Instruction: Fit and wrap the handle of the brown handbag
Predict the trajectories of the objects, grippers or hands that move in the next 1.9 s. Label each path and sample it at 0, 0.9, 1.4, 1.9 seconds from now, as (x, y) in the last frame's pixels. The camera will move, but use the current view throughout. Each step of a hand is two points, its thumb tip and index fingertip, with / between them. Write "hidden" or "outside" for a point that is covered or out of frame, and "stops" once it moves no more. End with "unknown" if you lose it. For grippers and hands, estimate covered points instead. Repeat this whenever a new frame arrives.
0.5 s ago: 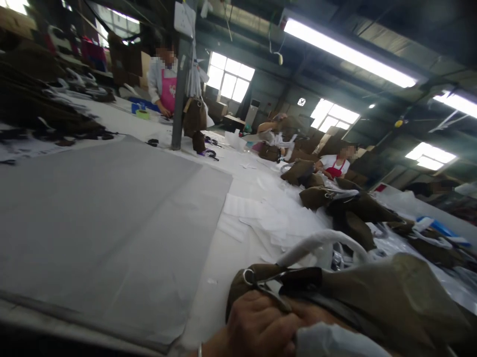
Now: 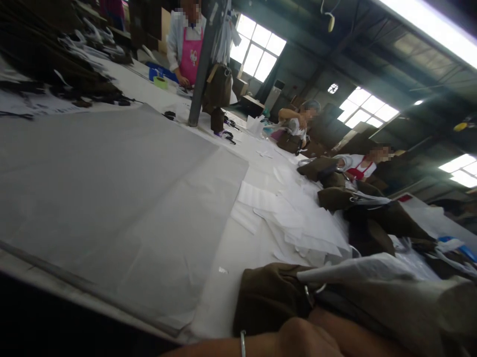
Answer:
brown handbag with white-wrapped handles: (357, 348) outside outside outside

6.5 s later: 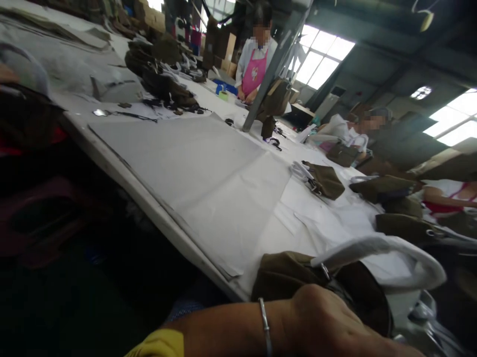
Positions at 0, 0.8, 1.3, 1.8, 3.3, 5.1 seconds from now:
brown handbag with white-wrapped handles: (335, 293) (325, 305) (364, 338) (370, 329) (352, 324) (341, 310)
right hand: (256, 289)/(253, 248) outside/(389, 351) outside/(401, 336) outside/(406, 337) outside/(424, 326) outside/(436, 338)

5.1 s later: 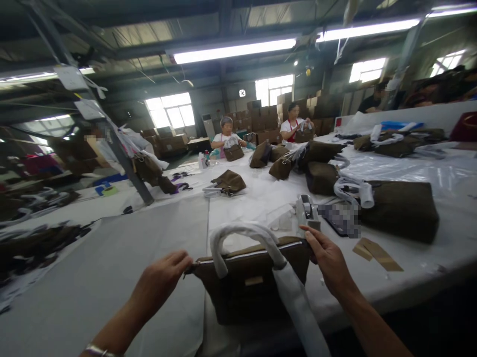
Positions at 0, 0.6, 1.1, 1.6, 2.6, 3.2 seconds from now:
brown handbag with white-wrapped handles: (252, 283) (253, 302) (255, 293) (257, 284) (260, 286) (255, 274)
left hand: (177, 263)/(184, 270) (226, 293)/(231, 276) (232, 249)/(232, 244) (231, 252)/(231, 236) (229, 238)/(227, 232) (215, 231)/(213, 227)
right hand: (308, 233)/(302, 228) (285, 298)/(285, 277) (281, 254)/(272, 237) (276, 253)/(272, 241) (255, 262)/(250, 237) (287, 248)/(287, 240)

